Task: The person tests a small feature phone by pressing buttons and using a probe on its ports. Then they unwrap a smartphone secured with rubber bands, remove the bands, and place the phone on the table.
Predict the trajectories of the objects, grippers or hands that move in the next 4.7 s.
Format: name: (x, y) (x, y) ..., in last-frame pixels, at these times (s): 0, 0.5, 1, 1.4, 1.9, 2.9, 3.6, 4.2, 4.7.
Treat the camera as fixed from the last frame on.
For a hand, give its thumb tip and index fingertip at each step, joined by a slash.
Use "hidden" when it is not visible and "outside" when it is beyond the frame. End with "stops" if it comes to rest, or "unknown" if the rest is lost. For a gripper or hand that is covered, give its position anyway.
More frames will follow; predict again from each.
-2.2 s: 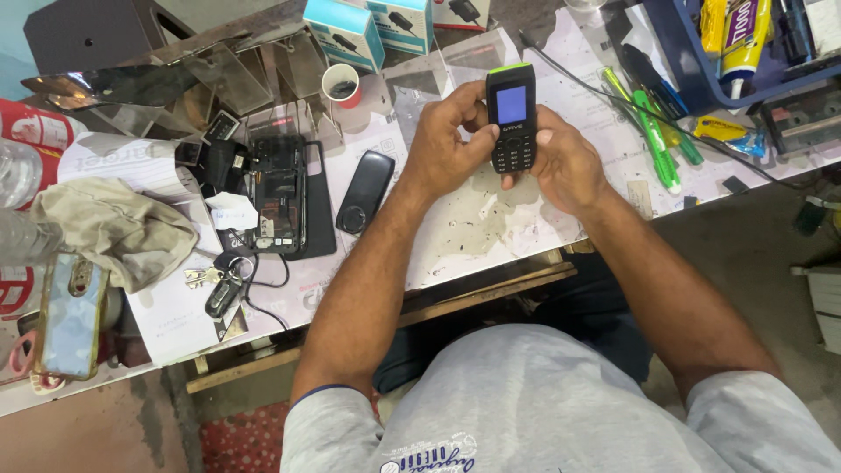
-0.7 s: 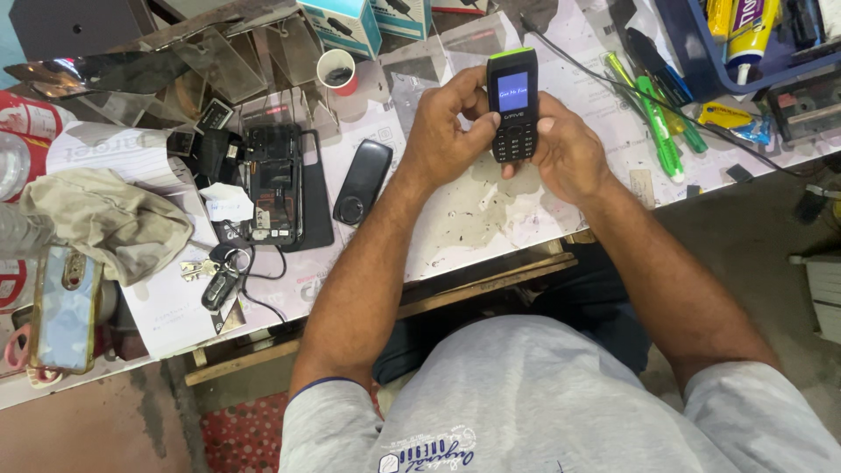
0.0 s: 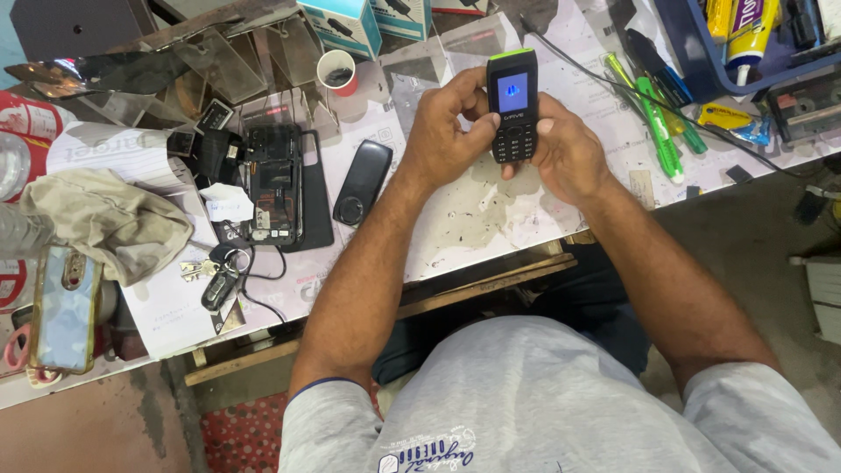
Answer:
right hand: (543, 121)/(505, 110) (542, 121)/(503, 112) (544, 120)/(504, 109) (546, 119)/(505, 109) (548, 119)/(506, 109) (543, 122)/(507, 108) (539, 131)/(507, 108) stops

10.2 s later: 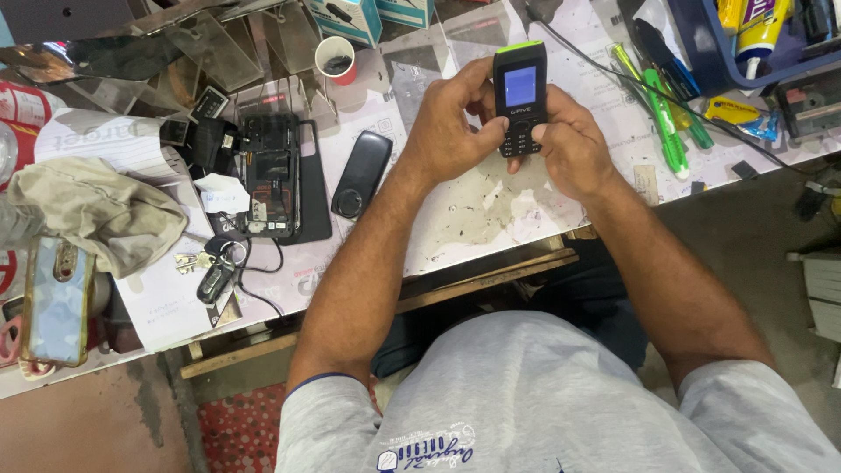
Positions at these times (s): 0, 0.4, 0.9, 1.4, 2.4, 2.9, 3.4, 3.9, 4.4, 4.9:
black and green feature phone: (520, 99) (514, 96) (506, 81) (492, 76) (491, 79) (486, 74) (489, 75) (500, 75) (525, 70) (512, 74)
black charging cable: (670, 100) (670, 100) (682, 106) (666, 163) (641, 167) (644, 175) (644, 174) (626, 180) (641, 188) (641, 188)
left hand: (502, 120)/(510, 55) (515, 103)/(516, 73) (506, 90)/(500, 70) (479, 79)/(465, 38) (483, 72)/(468, 36) (483, 75)/(445, 31) (486, 80)/(449, 29) (504, 94)/(449, 19) (450, 20)/(556, 32) (449, 24)/(528, 44)
right hand: (541, 134)/(513, 106) (548, 106)/(520, 96) (528, 15)/(547, 2) (585, 97)/(587, 75) (525, 137)/(533, 124) (534, 125)/(540, 117) (534, 131)/(543, 125) (522, 143)/(548, 103) (533, 136)/(549, 119) (536, 131)/(552, 127)

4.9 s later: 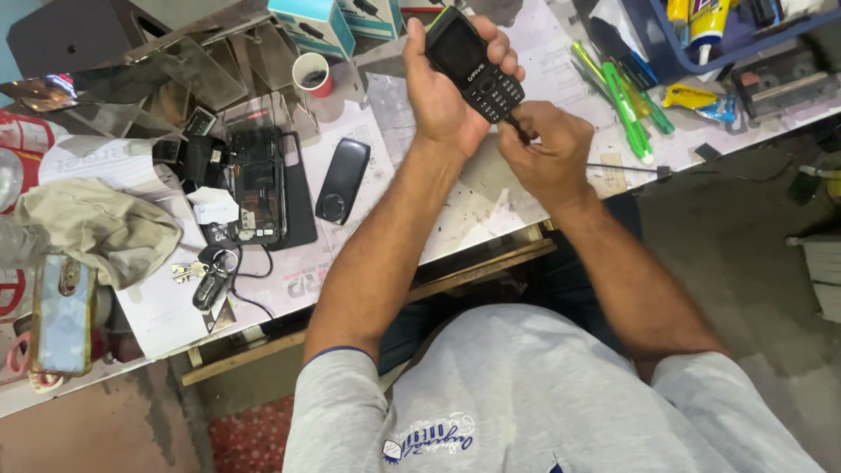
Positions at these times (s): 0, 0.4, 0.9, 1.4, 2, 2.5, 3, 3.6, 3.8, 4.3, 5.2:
left hand: (411, 24)/(484, 36) (407, 29)/(477, 39) (415, 32)/(485, 47) (412, 35)/(483, 47) (413, 34)/(482, 41) (414, 36)/(479, 41) (409, 38)/(474, 43) (406, 42)/(473, 46) (413, 37)/(478, 46) stops

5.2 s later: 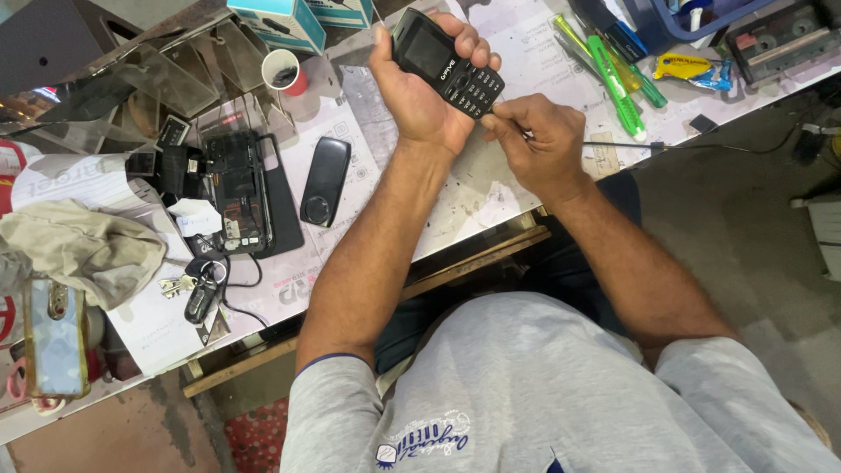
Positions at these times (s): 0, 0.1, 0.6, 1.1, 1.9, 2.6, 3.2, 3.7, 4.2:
black and green feature phone: (448, 64) (447, 64) (445, 61) (447, 56) (466, 62) (462, 59) (436, 53) (426, 51) (458, 64)
black charging cable: (594, 143) (594, 143) (594, 143) (596, 143) (593, 147) (593, 147) (587, 140) (592, 135) (719, 106)
left hand: (378, 28)/(449, 33) (377, 28)/(448, 32) (374, 24)/(448, 28) (364, 21)/(455, 19) (398, 20)/(487, 36) (393, 12)/(483, 31) (353, 24)/(441, 14) (338, 17)/(426, 10) (422, 13)/(475, 26)
right hand: (485, 116)/(500, 112) (485, 116)/(500, 112) (484, 113)/(498, 101) (487, 112)/(500, 98) (497, 81)/(493, 71) (498, 91)/(491, 82) (477, 107)/(486, 93) (483, 94)/(490, 85) (541, 27)/(557, 9)

